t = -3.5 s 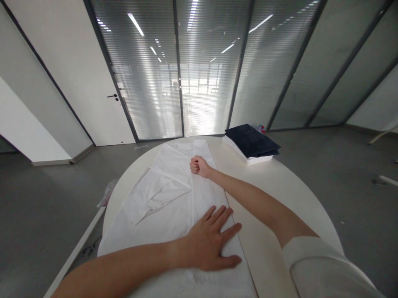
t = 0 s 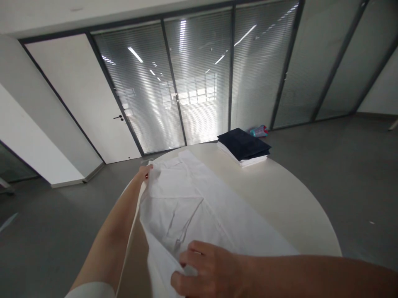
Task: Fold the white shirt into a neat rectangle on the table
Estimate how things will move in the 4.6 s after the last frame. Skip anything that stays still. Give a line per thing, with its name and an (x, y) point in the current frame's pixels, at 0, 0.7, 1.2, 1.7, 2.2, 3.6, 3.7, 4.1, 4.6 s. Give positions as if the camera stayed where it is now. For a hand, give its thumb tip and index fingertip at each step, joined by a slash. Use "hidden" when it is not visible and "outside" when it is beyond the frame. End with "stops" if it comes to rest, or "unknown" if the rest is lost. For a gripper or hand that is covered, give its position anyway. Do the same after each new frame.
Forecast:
white shirt: (196, 215) (209, 214) (211, 212) (216, 208) (215, 208) (216, 205) (215, 205) (214, 202) (214, 201)
left hand: (155, 166)/(153, 167) (171, 159)/(168, 156) (178, 162)/(177, 159) (181, 162)/(180, 161) (181, 161)/(180, 160) (196, 174)/(193, 166) (199, 175)/(194, 167) (187, 161)/(180, 155) (186, 158)/(181, 155)

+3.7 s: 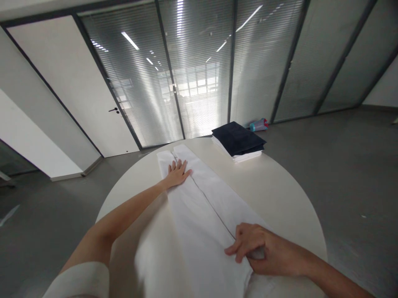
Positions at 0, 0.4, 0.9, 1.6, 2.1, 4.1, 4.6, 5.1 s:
white shirt: (203, 201) (202, 198) (202, 197) (203, 204) (190, 188) (182, 187) (182, 187) (184, 190)
left hand: (190, 171)/(186, 162) (180, 156)/(172, 150) (178, 153)/(174, 149) (206, 183)/(206, 172) (192, 170)/(192, 162) unknown
right hand: (248, 260)/(234, 265) (253, 262)/(236, 268) (251, 260)/(235, 264) (246, 264)/(230, 268) (200, 231)/(190, 229) (182, 204)/(177, 195) (182, 204)/(178, 194) (184, 198)/(179, 191)

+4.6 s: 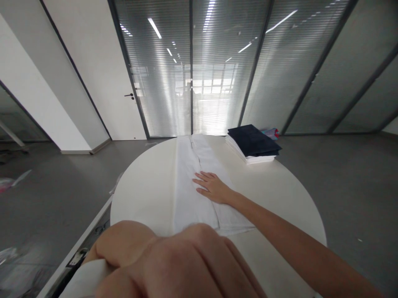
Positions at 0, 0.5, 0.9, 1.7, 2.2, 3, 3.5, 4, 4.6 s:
white shirt: (198, 175) (199, 179) (202, 178) (199, 183) (199, 184) (199, 184) (199, 187) stops
right hand: (197, 190)/(192, 181) (199, 185)/(194, 178) (214, 176)/(212, 171) (210, 179)/(209, 170) stops

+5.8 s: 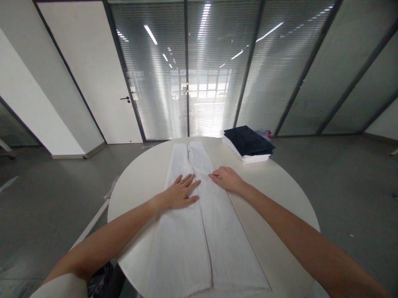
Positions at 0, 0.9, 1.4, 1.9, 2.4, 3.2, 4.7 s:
left hand: (198, 198)/(200, 182) (202, 187)/(204, 172) (197, 183)/(199, 170) (198, 185)/(201, 172) (199, 182)/(200, 172) (202, 187)/(201, 170) outside/(240, 256)
right hand: (209, 175)/(215, 181) (206, 177)/(203, 172) stops

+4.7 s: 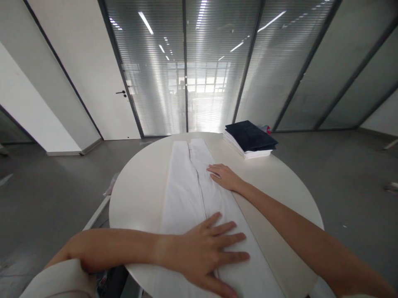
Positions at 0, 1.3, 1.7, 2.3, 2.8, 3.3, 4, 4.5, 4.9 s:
white shirt: (201, 199) (195, 176) stops
left hand: outside/(249, 254) (195, 191)/(199, 182) (157, 211)/(174, 210) (153, 210)/(170, 205) (157, 212)/(172, 200) (163, 207)/(175, 191) (163, 198)/(176, 191) stops
right hand: (210, 174)/(206, 170) (204, 159)/(200, 157) (223, 201)/(217, 206) (237, 219)/(221, 208) (226, 203)/(213, 196) (222, 195)/(209, 191) (222, 192)/(215, 192) stops

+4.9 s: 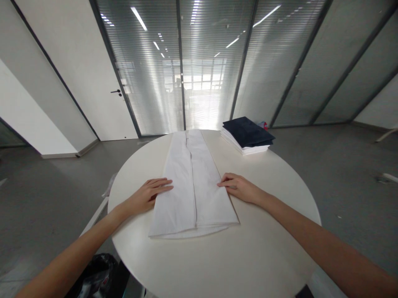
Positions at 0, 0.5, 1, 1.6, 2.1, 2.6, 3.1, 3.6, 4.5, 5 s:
white shirt: (193, 174) (189, 161) (189, 160) (190, 161) (191, 160) (191, 162) (192, 166) (194, 186) (196, 193) (196, 198)
left hand: (161, 196)/(173, 189) (167, 176)/(163, 185) (167, 175)/(162, 181) (166, 179)/(159, 184) (184, 167)/(186, 160) (188, 177)/(186, 165) (189, 186)/(187, 171) (192, 217)/(191, 191) (173, 137)/(171, 141) (179, 138)/(179, 141)
right hand: (222, 187)/(216, 188) (218, 174)/(219, 183) (216, 173)/(219, 181) (221, 177)/(223, 184) (193, 165)/(192, 155) (192, 174)/(194, 163) (194, 182)/(196, 169) (201, 207)/(200, 188) (205, 145)/(208, 141) (200, 146)/(204, 142)

